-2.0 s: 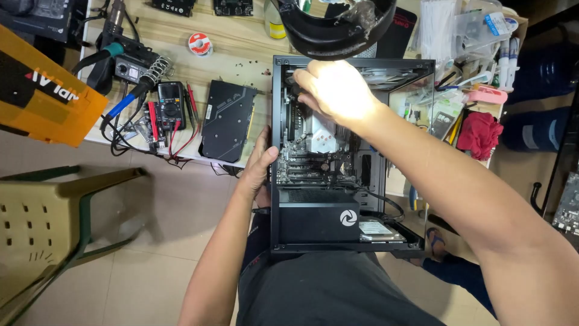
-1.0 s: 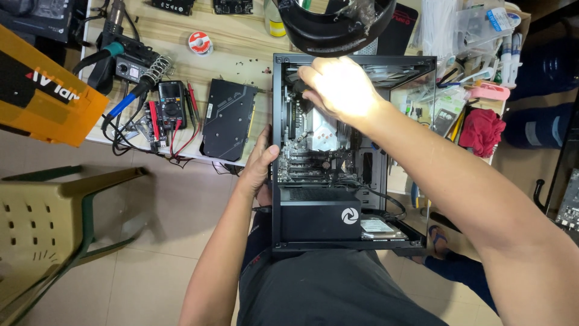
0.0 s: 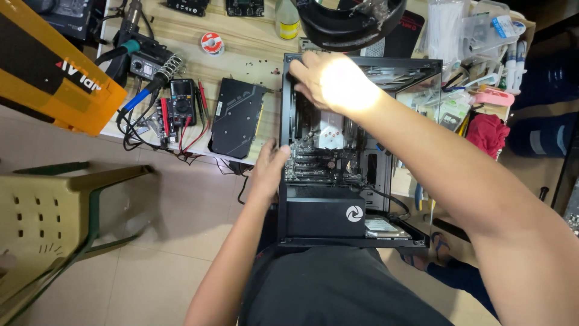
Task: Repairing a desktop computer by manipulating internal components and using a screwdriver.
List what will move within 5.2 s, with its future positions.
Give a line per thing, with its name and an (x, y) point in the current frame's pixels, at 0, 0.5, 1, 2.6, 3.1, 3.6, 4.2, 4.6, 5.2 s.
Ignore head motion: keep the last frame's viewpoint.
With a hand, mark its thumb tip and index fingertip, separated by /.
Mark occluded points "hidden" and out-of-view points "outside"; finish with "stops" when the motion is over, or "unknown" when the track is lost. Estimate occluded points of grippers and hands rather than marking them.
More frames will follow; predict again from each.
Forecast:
left hand: (287, 146)/(273, 138) (292, 172)/(280, 153) (291, 174)/(280, 153) (289, 178)/(284, 157) (288, 179)/(283, 155) (288, 178)/(282, 155) (289, 177)/(277, 154) (293, 173)/(280, 153) (258, 75)/(264, 74)
right hand: (296, 81)/(302, 71) (300, 82)/(301, 73) (307, 88)/(299, 71) (317, 86)/(306, 78) (291, 80)/(308, 67) (300, 85)/(306, 68) (300, 84)/(308, 68) (304, 83)/(315, 65) (401, 260)/(409, 240)

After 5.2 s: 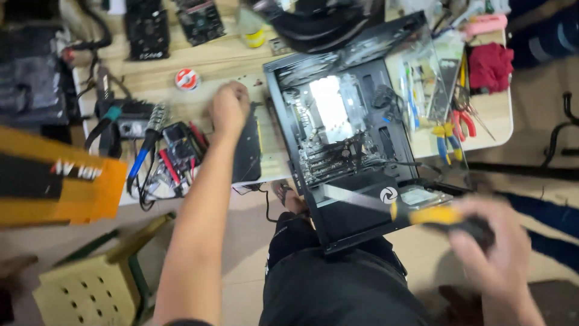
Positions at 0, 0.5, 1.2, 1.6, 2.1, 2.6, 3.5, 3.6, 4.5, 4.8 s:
black and yellow screwdriver: (412, 214) (423, 292) (396, 282) (396, 277) (406, 238) (410, 228) (404, 228) (403, 230) (402, 198) (358, 172)
small metal screw: hidden hidden hidden hidden hidden (339, 227) (328, 238) (328, 240) (332, 208) hidden
left hand: (242, 95)/(247, 92) (233, 72)/(235, 71) (230, 67)/(232, 69) (237, 54)/(244, 52) (280, 174)/(280, 172) (337, 222)/(334, 218) (327, 242)/(326, 235) (329, 243)/(326, 237) (285, 230)/(295, 203) (286, 190)/(290, 178)
right hand: (456, 233)/(456, 209) (457, 317)/(454, 304) (432, 310)/(434, 294) (434, 308)/(434, 289) (456, 260)/(447, 241) (465, 234)/(450, 213) (454, 231)/(440, 210) (453, 232)/(440, 211) (449, 203)/(444, 180) (373, 180)/(366, 162)

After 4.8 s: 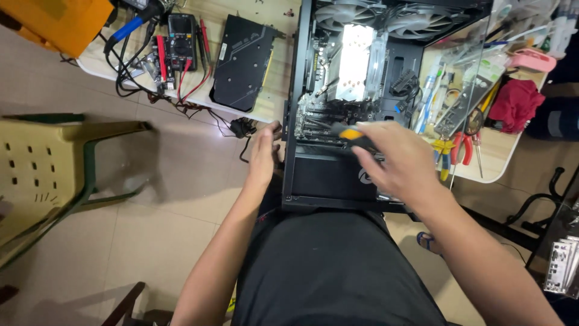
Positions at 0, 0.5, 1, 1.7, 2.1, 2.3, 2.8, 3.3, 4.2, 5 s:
black and yellow screwdriver: (346, 133) (325, 115) (321, 110) (316, 107) (309, 105) (309, 105) hidden hidden hidden hidden
left hand: (267, 131)/(277, 123) (280, 124)/(285, 118) (283, 119)/(288, 110) (283, 119)/(290, 116) (283, 118)/(291, 114) (282, 117)/(291, 113) (284, 114)/(294, 117) (287, 114)/(295, 113) (285, 117)/(290, 111) (284, 118)/(289, 111)
right hand: (358, 148)/(359, 127) (331, 125)/(331, 107) (326, 121)/(325, 101) (320, 117)/(319, 96) (314, 115)/(311, 100) (311, 111)/(315, 95) (300, 112)/(309, 100) (300, 110)/(307, 98) (304, 113)/(308, 94) (298, 110)/(303, 93)

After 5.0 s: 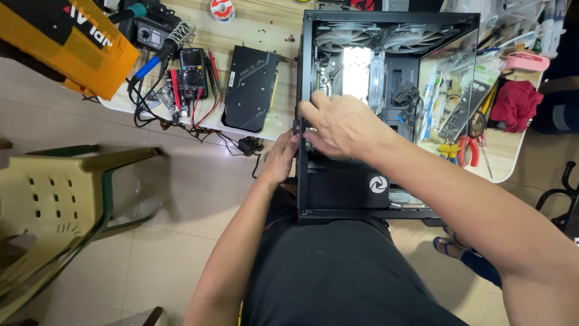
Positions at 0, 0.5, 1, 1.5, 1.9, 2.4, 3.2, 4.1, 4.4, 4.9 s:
black and yellow screwdriver: hidden hidden hidden (343, 123) (393, 210) (387, 257) (393, 247) (408, 215) (410, 203) (396, 196)
small metal screw: hidden hidden hidden hidden hidden hidden hidden (341, 197) (347, 182) (328, 179)
left hand: (293, 135)/(297, 128) (296, 133)/(300, 126) (295, 134)/(299, 130) (291, 135)/(292, 125) (264, 27)/(273, 27) (268, 23)/(263, 23) (260, 20)/(271, 14) (341, 185)/(338, 184) (348, 183)/(346, 181) (329, 181)/(331, 176)
right hand: (306, 128)/(310, 111) (308, 129)/(310, 116) (310, 129)/(314, 118) (342, 137)/(347, 121) (430, 236)/(437, 224) (423, 292)/(422, 280) (435, 275)/(428, 262) (456, 230)/(446, 211) (460, 220)/(451, 203) (446, 200)/(430, 190)

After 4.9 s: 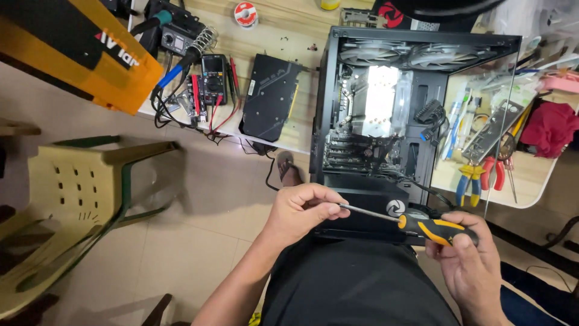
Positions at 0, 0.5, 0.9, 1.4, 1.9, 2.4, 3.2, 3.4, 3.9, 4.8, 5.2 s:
black and yellow screwdriver: (409, 223) (453, 237) (493, 238) (519, 219) (508, 197) (463, 174) (432, 154) (432, 152) (423, 151) (408, 150) (415, 148)
small metal screw: (338, 205) (380, 198) (416, 195) (438, 180) (427, 159) (415, 151) hidden hidden hidden hidden hidden
black internal cable bundle: (407, 180) (407, 180) (413, 183) (421, 177) (443, 200) (440, 213) (437, 213) (437, 214) (423, 201) (397, 178) (397, 178)
left hand: (340, 207)/(342, 202) (365, 197)/(366, 182) (402, 166)/(387, 158) (387, 173)/(371, 183) (451, 202)/(412, 173) (435, 205)/(407, 188) (429, 201)/(400, 180) (429, 203)/(400, 181) (444, 213)/(420, 187) (306, 168)/(313, 165) (294, 76)/(295, 81)
right hand: (463, 235)/(446, 221) (508, 264)/(496, 245) (552, 268)/(541, 249) outside/(569, 229) (572, 224)/(565, 208) (480, 194)/(491, 174) (435, 169)/(442, 147) (434, 167)/(439, 146) (408, 163)/(404, 144) (414, 160)/(422, 149) (411, 153)/(429, 150)

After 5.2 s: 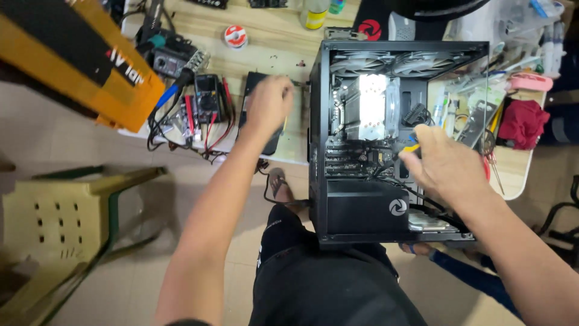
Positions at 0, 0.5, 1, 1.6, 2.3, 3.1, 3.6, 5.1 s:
black and yellow screwdriver: (410, 148) (409, 142) (407, 146) (406, 151) (418, 149) (454, 255) (450, 236) (366, 170)
small metal screw: hidden hidden hidden hidden hidden (386, 223) (373, 223) hidden
left hand: (289, 89)/(290, 94) (291, 64)/(294, 62) (294, 62)/(292, 57) (302, 167)/(297, 164) (314, 201)/(310, 192) (387, 223)/(383, 219) (373, 222)/(370, 219) (340, 217)/(313, 189)
right hand: (407, 152)/(423, 148) (405, 152)/(423, 146) (405, 152)/(420, 150) (405, 161)/(421, 154) (415, 159)/(430, 154) (506, 279)/(494, 257) (498, 252)/(491, 229) (378, 183)/(372, 167)

